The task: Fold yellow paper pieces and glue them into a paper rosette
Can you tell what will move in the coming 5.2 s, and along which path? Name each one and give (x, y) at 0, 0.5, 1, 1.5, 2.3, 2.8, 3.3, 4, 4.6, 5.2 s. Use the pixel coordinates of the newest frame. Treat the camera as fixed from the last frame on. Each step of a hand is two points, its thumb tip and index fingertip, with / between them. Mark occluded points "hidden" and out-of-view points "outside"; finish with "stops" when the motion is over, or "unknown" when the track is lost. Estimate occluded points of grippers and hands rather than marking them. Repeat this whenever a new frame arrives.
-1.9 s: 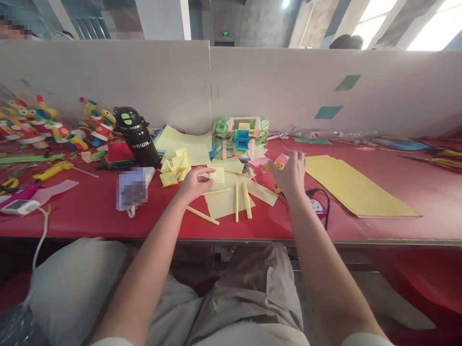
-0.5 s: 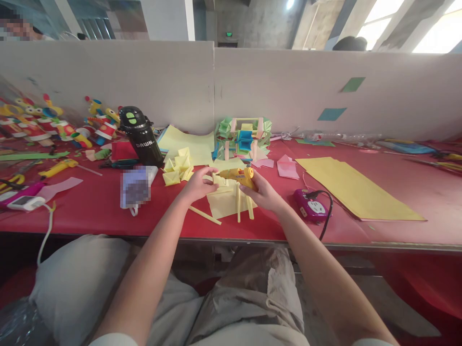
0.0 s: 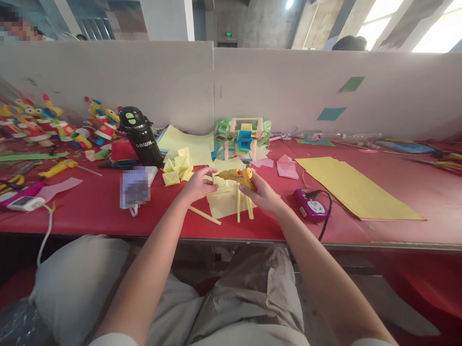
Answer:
yellow hot glue gun: (241, 178) (240, 179) (271, 168) (269, 168) (275, 171) stops
yellow paper rosette stack: (218, 179) (217, 175) (213, 174) (214, 175) (216, 179) (216, 175) (215, 175) (209, 175) (209, 174) (217, 173)
folded yellow paper piece: (187, 165) (187, 165) (187, 165) (187, 165) (191, 163) (227, 163) (230, 168) (227, 170) (229, 170) (225, 174)
left hand: (219, 187)/(218, 173) (218, 186)/(216, 170) (213, 183)/(210, 168) (216, 185)/(212, 170) (214, 188)/(215, 173) (215, 185)/(214, 170) (214, 184)/(213, 169) (207, 185)/(208, 169) (210, 186)/(199, 162) (224, 177)/(222, 175)

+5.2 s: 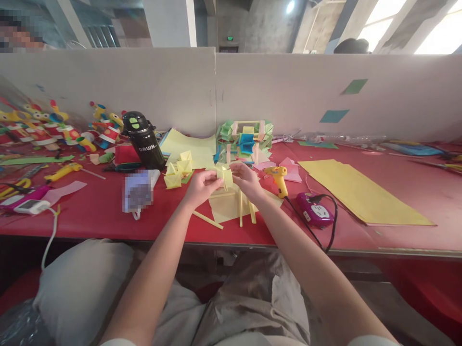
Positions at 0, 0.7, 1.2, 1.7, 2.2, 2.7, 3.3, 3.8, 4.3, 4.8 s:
folded yellow paper piece: (227, 178) (225, 173) (227, 178) (227, 185) (230, 187) (230, 190) (229, 188) (229, 181) stops
left hand: (226, 181)/(224, 179) (222, 177)/(216, 177) (223, 179)/(221, 178) (224, 180)/(222, 178) (225, 184)/(224, 182) (227, 186)/(223, 185) (225, 183)/(224, 187) (224, 180)/(220, 177) (222, 177)/(219, 177) (219, 177)/(215, 169)
right hand: (227, 175)/(231, 168) (226, 175)/(229, 171) (230, 172)/(227, 173) (225, 180)/(224, 180) (225, 183)/(223, 183) (224, 182)/(225, 187) (227, 178)/(227, 184) (229, 170)/(229, 175) (228, 171)/(227, 177) (232, 167)/(230, 173)

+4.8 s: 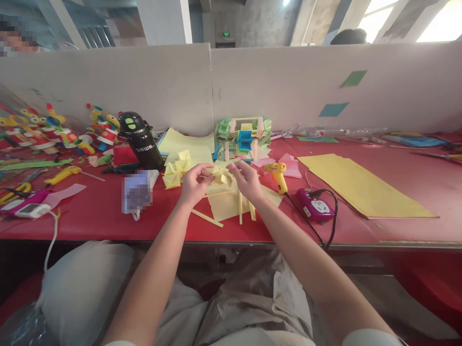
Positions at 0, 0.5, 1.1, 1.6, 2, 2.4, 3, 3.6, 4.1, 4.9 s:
folded yellow paper piece: (225, 176) (226, 170) (222, 174) (222, 176) (221, 175) (221, 175) (225, 184) (227, 186) (227, 187) (226, 180)
left hand: (217, 175)/(214, 168) (221, 178)/(222, 176) (218, 173)/(216, 169) (220, 175)/(219, 171) (219, 174)/(220, 171) (214, 171)/(214, 169) (219, 178)/(216, 178) (222, 180)/(219, 183) (223, 181)/(218, 186) (220, 178)/(217, 176)
right hand: (230, 164)/(229, 171) (228, 168)/(234, 165) (223, 173)/(227, 171) (223, 175)/(224, 176) (223, 175)/(224, 176) (224, 171)/(224, 169) (222, 175)/(224, 177) (222, 176)/(223, 181) (221, 178)/(224, 182) (226, 170)/(226, 175)

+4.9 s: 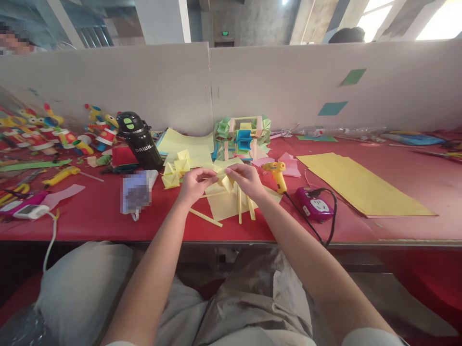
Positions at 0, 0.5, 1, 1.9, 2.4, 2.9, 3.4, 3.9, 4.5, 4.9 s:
left hand: (219, 177)/(216, 175) (219, 180)/(211, 167) (213, 171)/(208, 167) (218, 181)/(213, 169) (221, 182)/(217, 169) (221, 180)/(214, 168) (221, 178)/(213, 166) (220, 177)/(212, 163) (225, 178)/(215, 165) (218, 172)/(215, 167)
right hand: (226, 170)/(225, 174) (220, 178)/(221, 173) (229, 166)/(231, 167) (239, 162)/(236, 152) (229, 167)/(219, 162) (224, 175)/(216, 168) (224, 181)/(214, 168) (223, 183)/(212, 168) (217, 182)/(218, 170) (223, 175)/(218, 167)

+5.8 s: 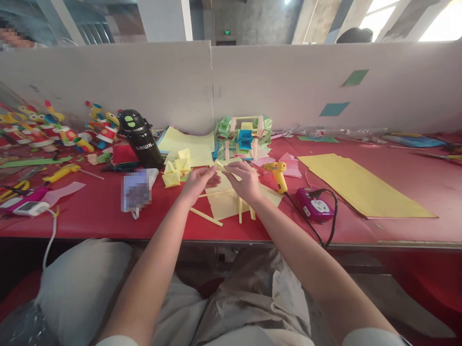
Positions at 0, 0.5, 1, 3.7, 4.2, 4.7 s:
yellow hot glue gun: (277, 171) (277, 171) (277, 171) hidden (265, 168) (280, 170)
left hand: (216, 166)/(217, 173) (211, 170)/(207, 163) (216, 174)/(214, 168) (226, 188)/(220, 168) (224, 187)/(219, 169) (223, 186)/(217, 169)
right hand: (224, 172)/(220, 170) (222, 174)/(219, 175) (286, 164)/(293, 156) unknown

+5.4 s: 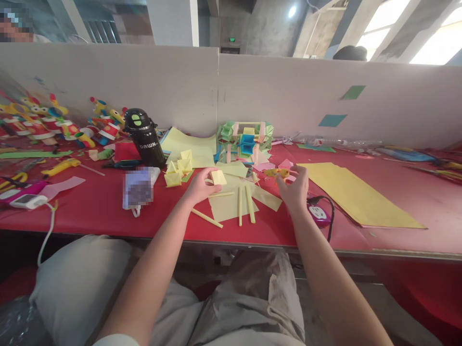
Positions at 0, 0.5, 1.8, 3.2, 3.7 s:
yellow hot glue gun: (279, 174) (278, 175) (245, 180) (272, 179) (274, 180)
right hand: (279, 177)/(290, 167) (276, 177)/(278, 171) (243, 181)/(245, 179) (263, 175)/(265, 165) (179, 183)/(172, 183)

